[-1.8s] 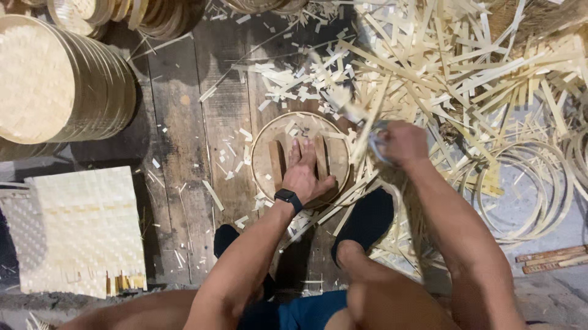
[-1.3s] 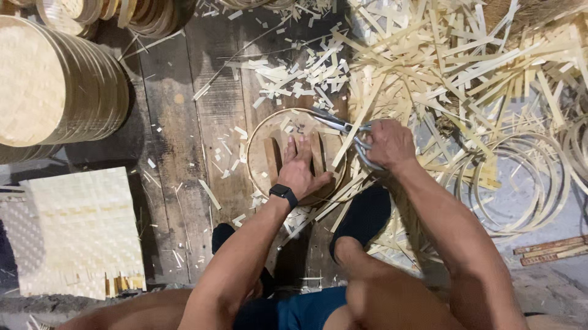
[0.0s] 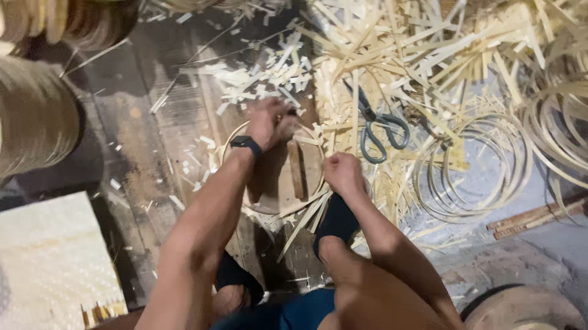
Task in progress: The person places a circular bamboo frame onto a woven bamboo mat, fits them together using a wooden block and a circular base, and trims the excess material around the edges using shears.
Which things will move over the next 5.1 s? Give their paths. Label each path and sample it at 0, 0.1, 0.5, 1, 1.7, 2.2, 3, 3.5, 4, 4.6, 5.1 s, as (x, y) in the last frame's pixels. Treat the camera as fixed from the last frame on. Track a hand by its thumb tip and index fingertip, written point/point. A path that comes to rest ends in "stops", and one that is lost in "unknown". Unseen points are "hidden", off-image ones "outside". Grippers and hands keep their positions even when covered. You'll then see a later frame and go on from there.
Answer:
round wooden mold with two cleats: (276, 167) (276, 167) (270, 164) (275, 157) (271, 150) (269, 152) (297, 160) (311, 147) (260, 150) stops
round woven bamboo tray: (276, 167) (276, 167) (270, 164) (275, 156) (272, 149) (264, 135) (188, 126) (251, 147) (262, 146) outside outside
left hand: (288, 118)/(286, 107) (248, 106)/(244, 101) (231, 142)/(225, 142) (238, 177)/(238, 179) (257, 187)/(263, 185) (245, 168)/(239, 143) (98, 110)/(127, 122) (193, 112)/(203, 118) (306, 195)/(305, 176) (66, 167)/(68, 153) (19, 149)/(5, 126)
right hand: (325, 161)/(328, 162) (320, 170)/(330, 171) (317, 169)/(322, 171) (314, 180)/(311, 181) (308, 174)/(309, 177) (278, 160)/(276, 150) (323, 175)/(315, 154) (330, 167)/(317, 163) (334, 177)/(333, 170) (338, 170)/(336, 165) (337, 164)/(337, 162)

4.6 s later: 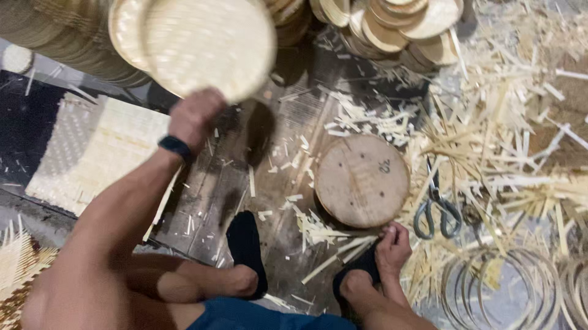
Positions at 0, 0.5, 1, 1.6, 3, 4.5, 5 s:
round woven bamboo tray: (208, 44) (152, 20) (151, 27) (173, 43) stops
square woven bamboo mat: (106, 160) (106, 160) (106, 160) (123, 166) (334, 171) (357, 169) (350, 175)
thin bamboo hoop: hidden hidden hidden hidden (507, 294) (571, 325) (426, 185)
left hand: (212, 106)/(223, 98) (178, 75)/(185, 56) (182, 80)/(187, 63) (186, 182)/(157, 158) (291, 161)/(286, 159) (387, 190)/(377, 161) (343, 139)/(352, 152)
right hand: (391, 229)/(389, 224) (392, 224)/(391, 222) (390, 223)/(392, 220) (350, 224)/(343, 230) (379, 200)/(381, 200) (575, 308)/(566, 303) (549, 192)/(507, 201)

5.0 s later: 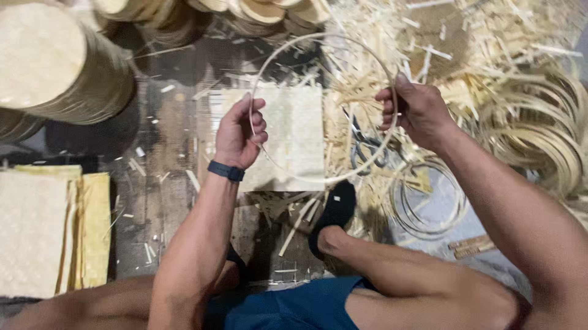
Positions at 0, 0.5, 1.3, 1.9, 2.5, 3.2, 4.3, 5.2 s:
square woven bamboo mat: (276, 138) (276, 138) (276, 138) (276, 138) (276, 138) (276, 138) (276, 115) (270, 138)
thin bamboo hoop: (323, 108) (291, 110) (289, 120) (271, 134) (269, 139) (270, 140) (273, 128) (270, 139)
left hand: (245, 98)/(258, 107) (216, 117)/(229, 122) (218, 122)/(227, 136) (222, 130)/(220, 125) (224, 137)/(219, 136) (225, 141)/(220, 138) (264, 90)/(263, 89) (265, 95)/(257, 110)
right hand: (402, 77)/(383, 98) (369, 94)/(354, 117) (362, 111)/(348, 130) (317, 129)/(319, 124) (311, 136)/(314, 131) (313, 137)/(316, 134) (250, 181)/(250, 149) (296, 103)/(297, 111)

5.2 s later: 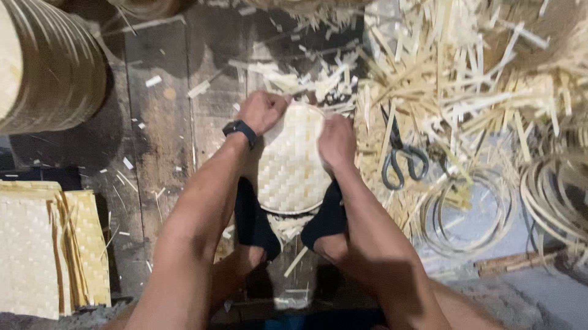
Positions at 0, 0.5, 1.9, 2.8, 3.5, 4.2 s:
metal shears: (399, 148) (399, 148) (399, 148) (388, 165) (370, 192) (355, 158)
round wooden mold with two cleats: hidden hidden (304, 158) (297, 159) (296, 166) (297, 171)
square woven bamboo mat: (292, 160) (286, 163) (305, 159) (298, 162) (297, 169) (297, 174)
thin bamboo hoop: (292, 159) (286, 163) (304, 161) (295, 161) (295, 168) (297, 171)
left hand: (289, 97)/(277, 113) (241, 120)/(240, 129) (213, 136)/(236, 140) (328, 170)/(263, 142) (324, 180)/(273, 140) (326, 186)/(277, 140)
right hand: (331, 111)/(329, 117) (329, 119)/(326, 136) (380, 153)/(357, 152) (388, 188)/(397, 178) (363, 207)/(380, 191) (366, 172)/(376, 167)

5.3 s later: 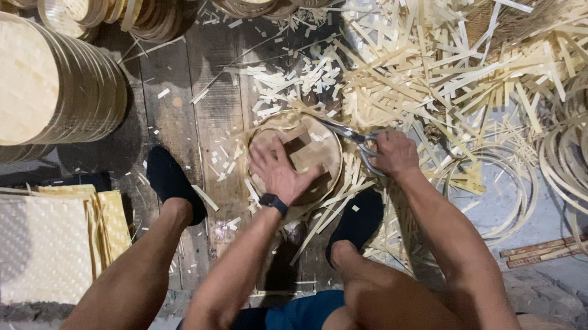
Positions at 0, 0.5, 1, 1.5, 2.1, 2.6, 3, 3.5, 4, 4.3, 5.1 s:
metal shears: (356, 139) (360, 139) (357, 140) (352, 139) (344, 135) (346, 141) (342, 144) (341, 144) (347, 141) (346, 140) (357, 145)
left hand: (323, 167)/(280, 132) (328, 180)/(291, 133) (323, 193)/(302, 136) (328, 149)/(285, 136) (329, 173)/(301, 139) (318, 189)/(312, 146) (313, 186)/(314, 149) (310, 187)/(321, 162) (315, 193)/(324, 180) (309, 201)/(320, 190) (305, 213)/(303, 199)
right hand: (367, 150)/(375, 136) (374, 148)/(382, 142) (365, 146)/(379, 138) (362, 149)/(378, 136) (362, 140)/(369, 137) (361, 147)/(369, 149) (354, 148)/(365, 134) (364, 127)/(365, 127) (354, 144)/(365, 143) (364, 134)/(366, 128) (356, 144)/(368, 142)

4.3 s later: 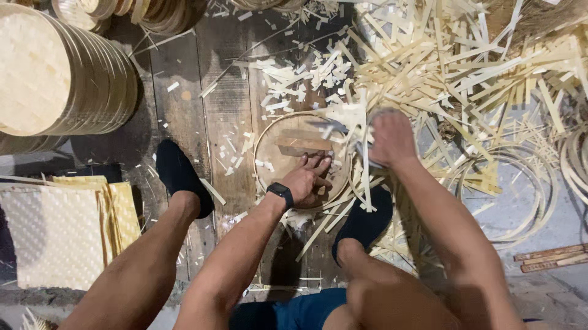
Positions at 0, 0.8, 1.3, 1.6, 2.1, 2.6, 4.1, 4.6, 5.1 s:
metal shears: (358, 136) (370, 142) (357, 129) (415, 124) (410, 166) (442, 105) (407, 135) stops
round wooden mold with two cleats: (303, 160) (301, 164) (301, 162) (297, 161) (293, 142) (301, 139) (314, 156) (311, 160) (306, 150)
square woven bamboo mat: (303, 160) (301, 164) (301, 162) (297, 161) (293, 142) (301, 139) (314, 156) (311, 160) (306, 150)
thin bamboo hoop: (303, 160) (301, 164) (301, 162) (297, 161) (293, 142) (301, 139) (314, 156) (311, 160) (306, 150)
left hand: (318, 197)/(329, 186) (313, 209)/(312, 195) (335, 168)/(300, 141) (333, 167)/(299, 137) (330, 145)/(295, 111) (337, 132)/(365, 85) (278, 122)/(272, 126) (272, 133)/(268, 133) (273, 168)/(275, 171)
right hand: (377, 130)/(380, 124) (368, 141)/(382, 138) (373, 135)/(377, 128) (411, 133)/(423, 134) (406, 177)/(418, 177) (454, 88)/(461, 96) (357, 170)/(360, 170) (357, 167)/(360, 168) (350, 170)/(349, 174)

